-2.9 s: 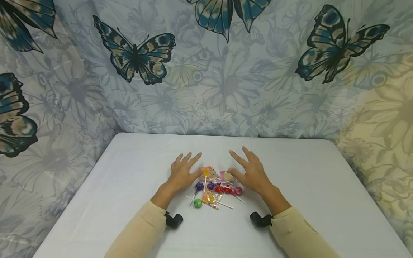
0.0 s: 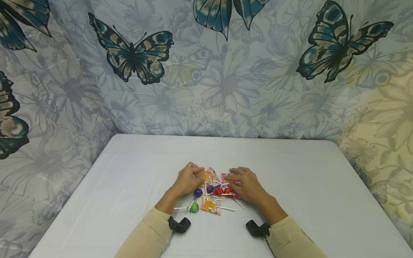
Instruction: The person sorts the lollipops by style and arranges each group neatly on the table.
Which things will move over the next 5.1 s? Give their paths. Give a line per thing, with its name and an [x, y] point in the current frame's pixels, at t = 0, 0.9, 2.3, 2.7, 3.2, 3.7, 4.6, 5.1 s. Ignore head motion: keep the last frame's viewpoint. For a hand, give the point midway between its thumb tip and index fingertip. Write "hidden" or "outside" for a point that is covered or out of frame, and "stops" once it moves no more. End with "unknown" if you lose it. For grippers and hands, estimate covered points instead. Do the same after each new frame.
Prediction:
flat orange wrapped lollipop: [204, 177] [206, 179] [190, 151] stops
left hand: [210, 175] [211, 176] [193, 150] [192, 151] stops

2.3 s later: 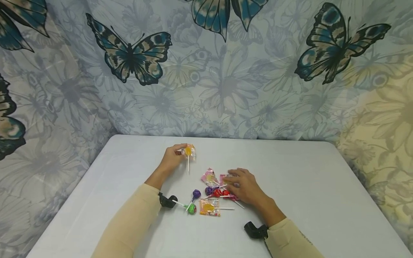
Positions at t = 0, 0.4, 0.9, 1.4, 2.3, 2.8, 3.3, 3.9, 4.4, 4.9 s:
flat pink wrapped lollipop: [224, 179] [224, 179] [224, 179] [224, 179] [228, 182] [230, 179] [231, 177] [232, 158] [223, 144] [215, 141]
right hand: [231, 184] [231, 184] [230, 184] [229, 184] [233, 182] [236, 178] [239, 176] [240, 157] [231, 143] [223, 139]

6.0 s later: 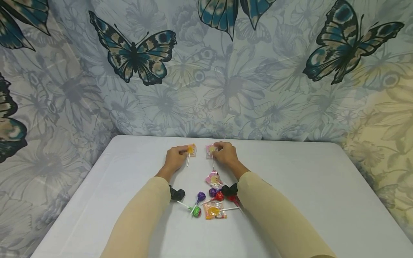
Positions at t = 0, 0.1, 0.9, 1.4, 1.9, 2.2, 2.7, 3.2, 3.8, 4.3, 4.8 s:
right hand: [219, 148] [219, 149] [218, 150] [222, 142] [225, 142] [226, 149] [223, 165] [219, 176] [219, 182] [219, 181] [219, 174]

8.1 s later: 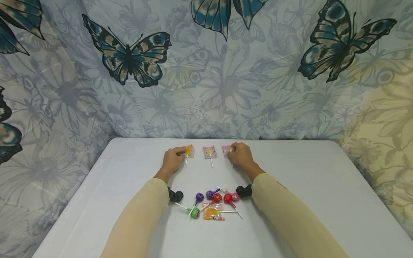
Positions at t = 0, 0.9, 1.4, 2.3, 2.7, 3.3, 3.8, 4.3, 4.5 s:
right hand: [236, 150] [236, 148] [241, 143] [229, 175] [218, 201] [216, 214] [215, 215] [215, 219] [214, 221]

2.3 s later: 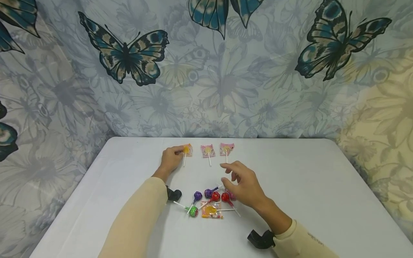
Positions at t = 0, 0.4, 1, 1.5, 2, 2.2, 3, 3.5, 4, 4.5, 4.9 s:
flat orange wrapped lollipop: [212, 210] [212, 210] [209, 212] [208, 213] [209, 214] [209, 216] [211, 217] [209, 207] [222, 183] [233, 166] [242, 149]
right hand: [226, 174] [216, 200] [214, 213] [212, 214] [212, 218] [212, 220] [214, 220] [215, 211] [227, 186] [239, 167] [248, 148]

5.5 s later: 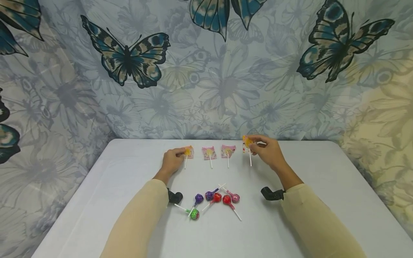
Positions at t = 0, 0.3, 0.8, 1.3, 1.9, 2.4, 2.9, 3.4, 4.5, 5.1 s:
flat orange wrapped lollipop: [248, 143] [248, 145] [245, 147] [245, 150] stops
left hand: [189, 153] [189, 153] [189, 153] [189, 152] [189, 153] [189, 153] [189, 153] [188, 150] [197, 163] [203, 185]
right hand: [254, 141] [254, 142] [252, 146] [251, 149] [252, 151] [253, 150] [253, 150] [253, 147] [249, 159] [244, 181]

